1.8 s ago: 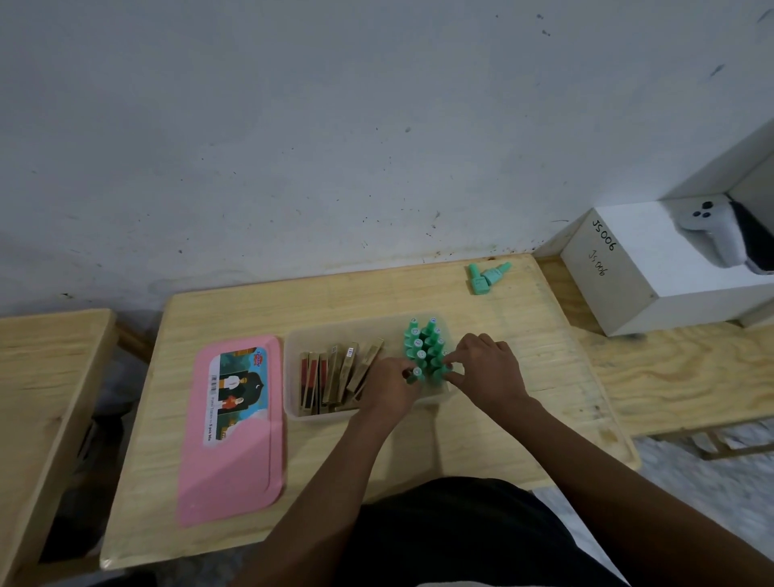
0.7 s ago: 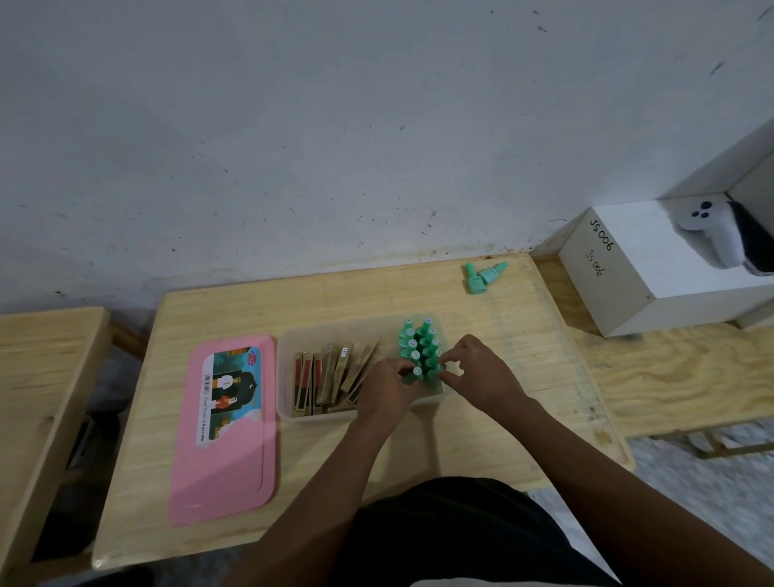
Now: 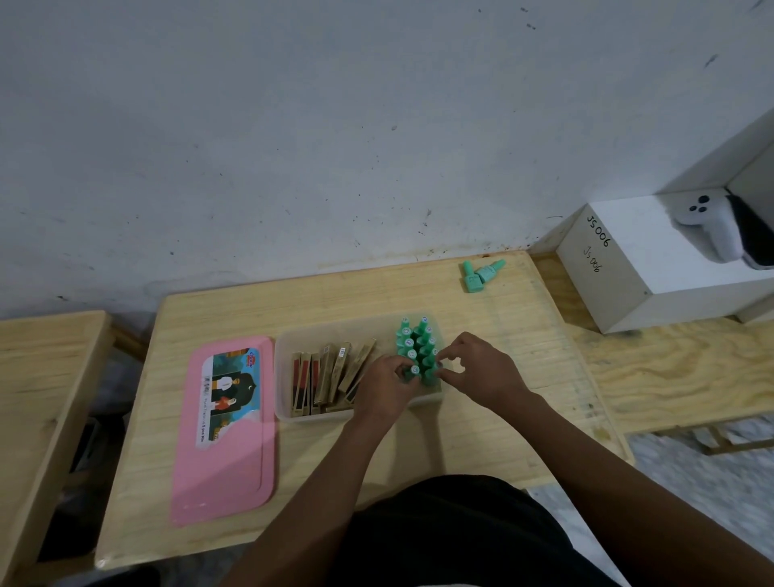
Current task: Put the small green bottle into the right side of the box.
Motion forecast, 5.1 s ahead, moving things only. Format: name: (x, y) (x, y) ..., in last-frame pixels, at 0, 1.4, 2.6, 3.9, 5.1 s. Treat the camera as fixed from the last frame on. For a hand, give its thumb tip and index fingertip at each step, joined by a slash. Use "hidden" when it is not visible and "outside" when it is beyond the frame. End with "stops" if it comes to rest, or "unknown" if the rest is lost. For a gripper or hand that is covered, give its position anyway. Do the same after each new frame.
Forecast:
small green bottle: (470, 277) (471, 277) (435, 292) (411, 381) (416, 383)
small green bottle: (490, 271) (492, 268) (487, 294) (432, 379) (432, 382)
left hand: (419, 376)/(415, 362) (472, 267)/(459, 276) (433, 272)/(426, 279) (421, 380)/(413, 377) (428, 384)/(414, 377)
right hand: (435, 369)/(436, 357) (501, 258)/(507, 283) (502, 282)/(494, 286) (436, 377)/(445, 367) (442, 382)/(440, 372)

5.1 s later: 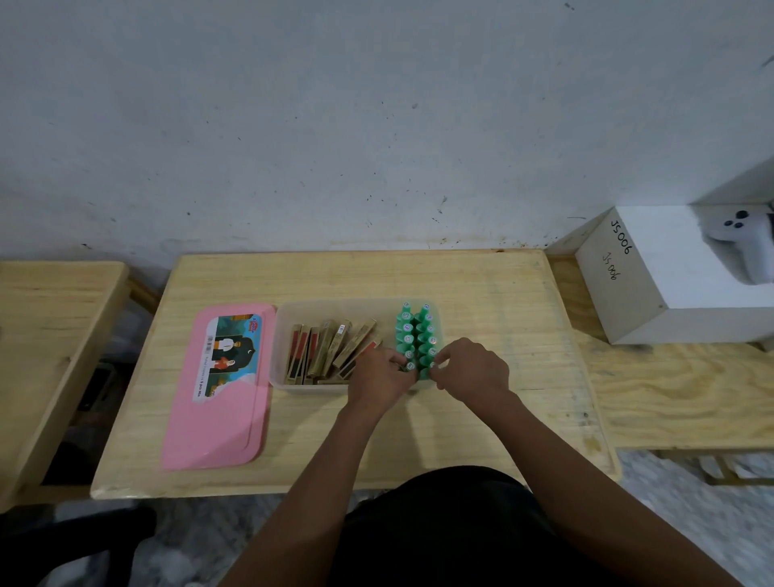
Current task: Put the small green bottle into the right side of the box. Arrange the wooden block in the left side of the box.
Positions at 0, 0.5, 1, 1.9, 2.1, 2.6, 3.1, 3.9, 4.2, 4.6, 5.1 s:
left hand: (420, 370)/(408, 362) (416, 370)/(406, 364) (417, 370)/(405, 366) (278, 341)/(270, 337) (278, 339)/(281, 355) (274, 338)/(283, 346) (274, 339)/(281, 357) (272, 338)/(277, 359) (272, 338)/(271, 361) stops
right hand: (434, 370)/(435, 361) (433, 363)/(437, 356) (430, 364)/(435, 364) (318, 356)/(319, 357) (297, 353)/(310, 362) (299, 342)/(299, 353) (311, 345)/(324, 348) (296, 334)/(316, 348) (307, 338)/(313, 354) (303, 344)/(300, 353) (319, 347)/(338, 352)

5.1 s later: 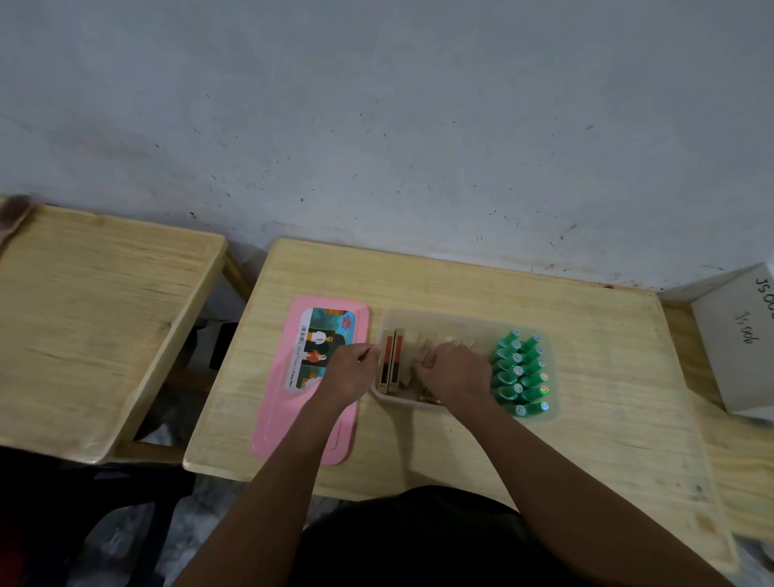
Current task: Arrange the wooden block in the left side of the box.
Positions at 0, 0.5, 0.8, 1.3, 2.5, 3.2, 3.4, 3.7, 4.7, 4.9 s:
wooden block with red and black stripe: (422, 358) (418, 363) (423, 351) (424, 344) (406, 360) stops
wooden block with red and black stripe: hidden hidden hidden hidden hidden (437, 381) (438, 367) (432, 361) (430, 352) (432, 350)
right hand: (417, 359)/(432, 367) (416, 349)/(431, 365) (419, 335)/(428, 362) (418, 342)/(427, 342) (402, 363)/(408, 368) (438, 354)/(448, 356) (436, 365)/(453, 360) (424, 358)/(446, 360) (426, 356)/(440, 364) (433, 360)/(438, 361)

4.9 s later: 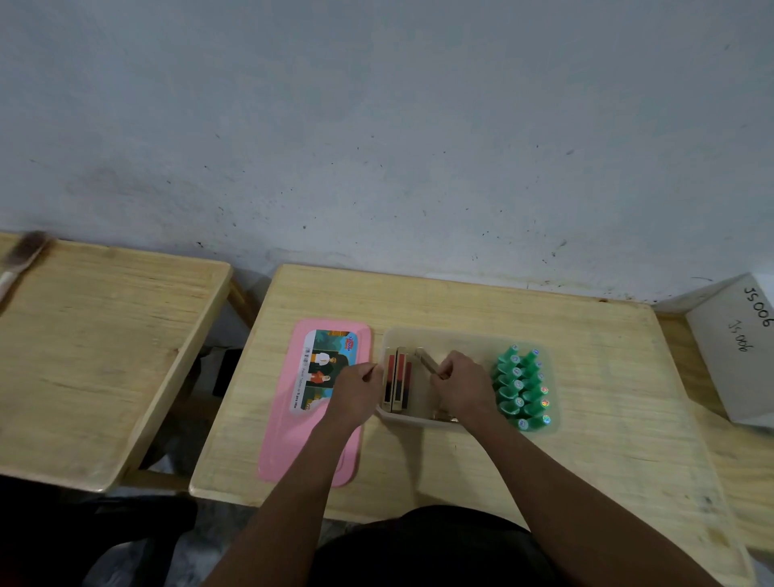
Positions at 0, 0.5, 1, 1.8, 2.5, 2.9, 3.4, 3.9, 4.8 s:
wooden block with red and black stripe: (433, 367) (430, 367) (438, 366) (408, 377) (408, 380) stops
wooden block with red and black stripe: hidden hidden hidden (456, 373) hidden hidden (453, 383) (427, 380) (416, 385)
right hand: (435, 377)/(439, 377) (434, 376)/(429, 374) (437, 371)/(432, 377) (408, 385)/(412, 404) (416, 385)/(418, 391) (416, 389)/(417, 397) (462, 362)/(467, 368) (420, 377)/(436, 392) (463, 395)/(464, 390)

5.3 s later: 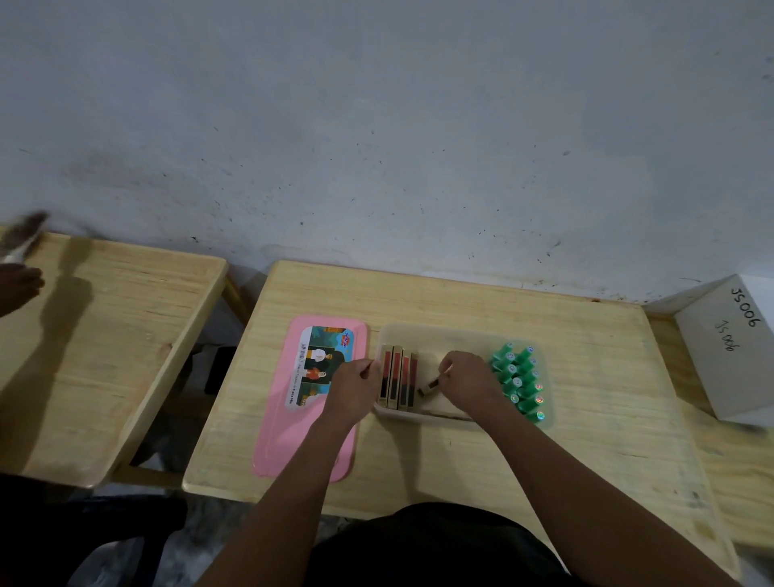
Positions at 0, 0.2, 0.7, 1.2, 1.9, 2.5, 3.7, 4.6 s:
wooden block with red and black stripe: (437, 382) (439, 382) (437, 373) (414, 378) stops
wooden block with red and black stripe: (452, 418) (452, 418) (452, 418) (452, 418) (452, 418) (457, 417) (446, 362) (455, 369)
right hand: (446, 373)/(441, 372) (450, 373)/(452, 360) (438, 379)/(435, 369) (413, 382)/(416, 367) (435, 381)/(433, 387) (441, 407)/(439, 412) (453, 342)/(437, 345) (453, 344)/(434, 353)

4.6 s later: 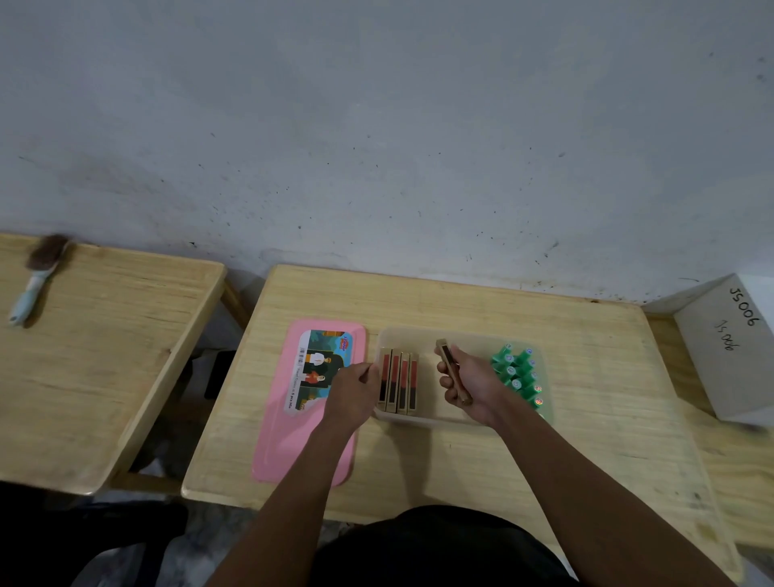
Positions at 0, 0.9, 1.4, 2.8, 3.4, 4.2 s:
wooden block with red and black stripe: (453, 372) (427, 384) (443, 366) (423, 385) stops
right hand: (452, 347)/(433, 356) (431, 367)/(427, 386) (448, 345)/(449, 341) (427, 397)/(433, 398) (414, 387)/(425, 373) (413, 373)/(411, 361)

